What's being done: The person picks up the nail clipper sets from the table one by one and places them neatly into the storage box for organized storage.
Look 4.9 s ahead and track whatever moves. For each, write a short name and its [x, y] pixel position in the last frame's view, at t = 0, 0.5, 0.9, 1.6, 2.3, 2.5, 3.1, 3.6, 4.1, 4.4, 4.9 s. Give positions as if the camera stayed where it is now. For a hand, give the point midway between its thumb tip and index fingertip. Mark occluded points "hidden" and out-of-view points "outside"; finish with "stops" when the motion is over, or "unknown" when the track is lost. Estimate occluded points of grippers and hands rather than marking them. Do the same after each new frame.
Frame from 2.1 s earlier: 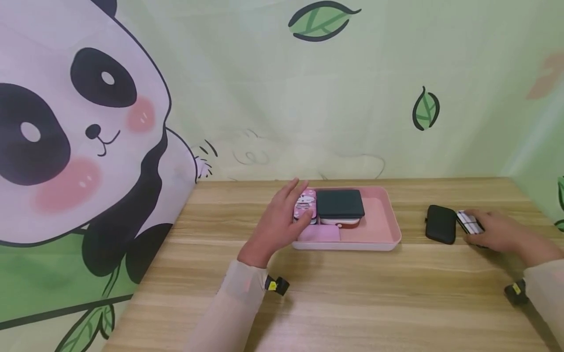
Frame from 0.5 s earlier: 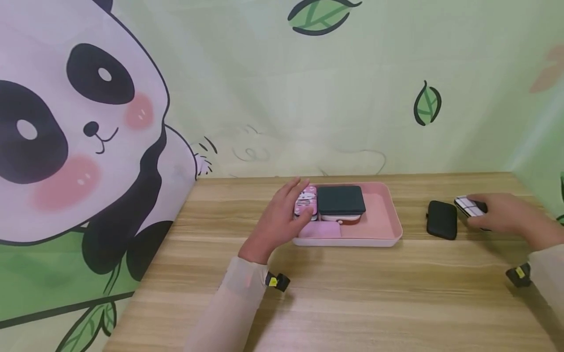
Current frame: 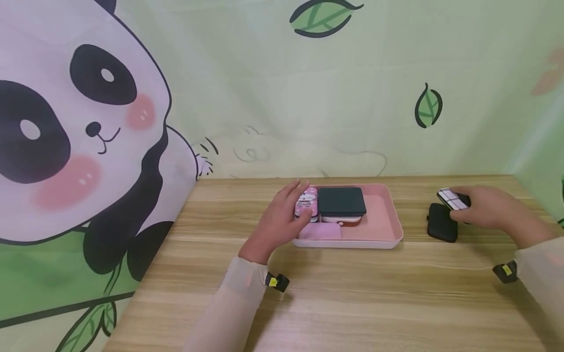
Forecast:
white plaid nail clipper case: [454, 199] [437, 194] [432, 190] [421, 192] [420, 192] [419, 192] [418, 193] [414, 193] [406, 194] [396, 192] [383, 191]
left hand: [305, 195] [303, 197] [303, 197] [296, 200] [295, 205] stops
right hand: [434, 200] [417, 194] [412, 191] [403, 192] [401, 193] [401, 193] [400, 193] [397, 193] [390, 195] [379, 193] [370, 194]

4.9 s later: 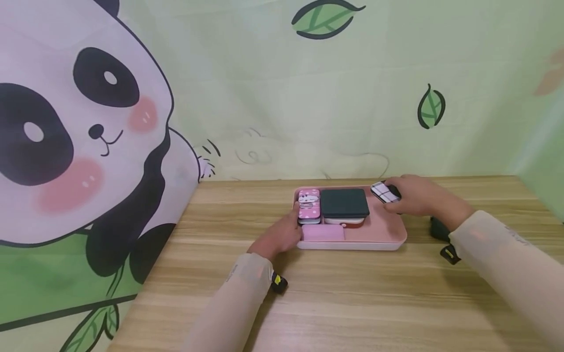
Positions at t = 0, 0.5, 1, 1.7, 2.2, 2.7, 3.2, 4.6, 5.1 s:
white plaid nail clipper case: [386, 193] [373, 200] [344, 213] [326, 224] [319, 231] [318, 232] [318, 233] [320, 233] [322, 234]
right hand: [373, 195] [363, 201] [336, 213] [320, 224] [315, 228] [315, 232] stops

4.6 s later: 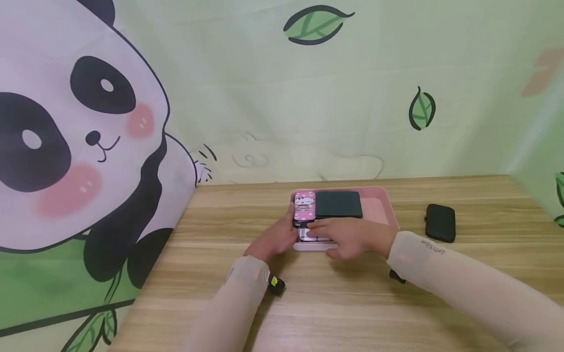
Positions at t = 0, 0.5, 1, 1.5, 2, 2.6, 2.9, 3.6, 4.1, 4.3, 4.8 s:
white plaid nail clipper case: [315, 234] [317, 234] [327, 231] stops
left hand: [293, 209] [293, 209] [290, 200] [294, 194] [298, 188] unknown
right hand: [311, 235] [313, 234] [319, 213] [339, 196] [355, 183] [364, 180] [364, 182] [376, 185] [375, 186] [375, 185] [373, 182]

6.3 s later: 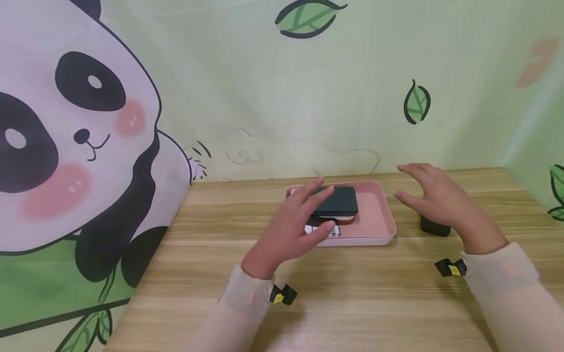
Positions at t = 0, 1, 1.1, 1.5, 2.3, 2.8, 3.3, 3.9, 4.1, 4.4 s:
black zippered nail clipper case: [434, 226] [434, 226] [434, 226] [427, 214] stops
left hand: [327, 204] [333, 209] [332, 209] [329, 207] [328, 208] [320, 203] [316, 202] [296, 199] stops
right hand: [384, 181] [397, 191] [397, 193] [404, 204] stops

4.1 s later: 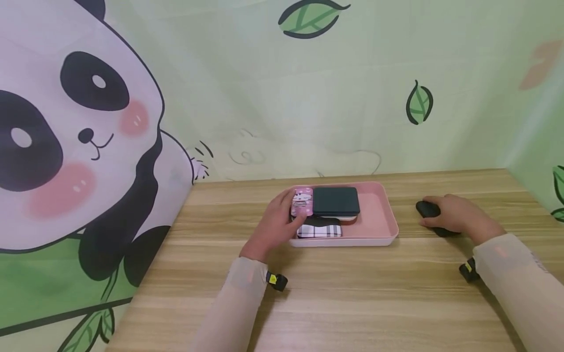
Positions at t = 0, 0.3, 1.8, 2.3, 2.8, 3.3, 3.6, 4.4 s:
black zippered nail clipper case: [434, 214] [433, 214] [433, 215] [432, 205] [414, 189] [396, 184] [385, 186] [371, 196]
right hand: [408, 208] [408, 208] [408, 208] [410, 199] [392, 185] [375, 181] [367, 185] [360, 198]

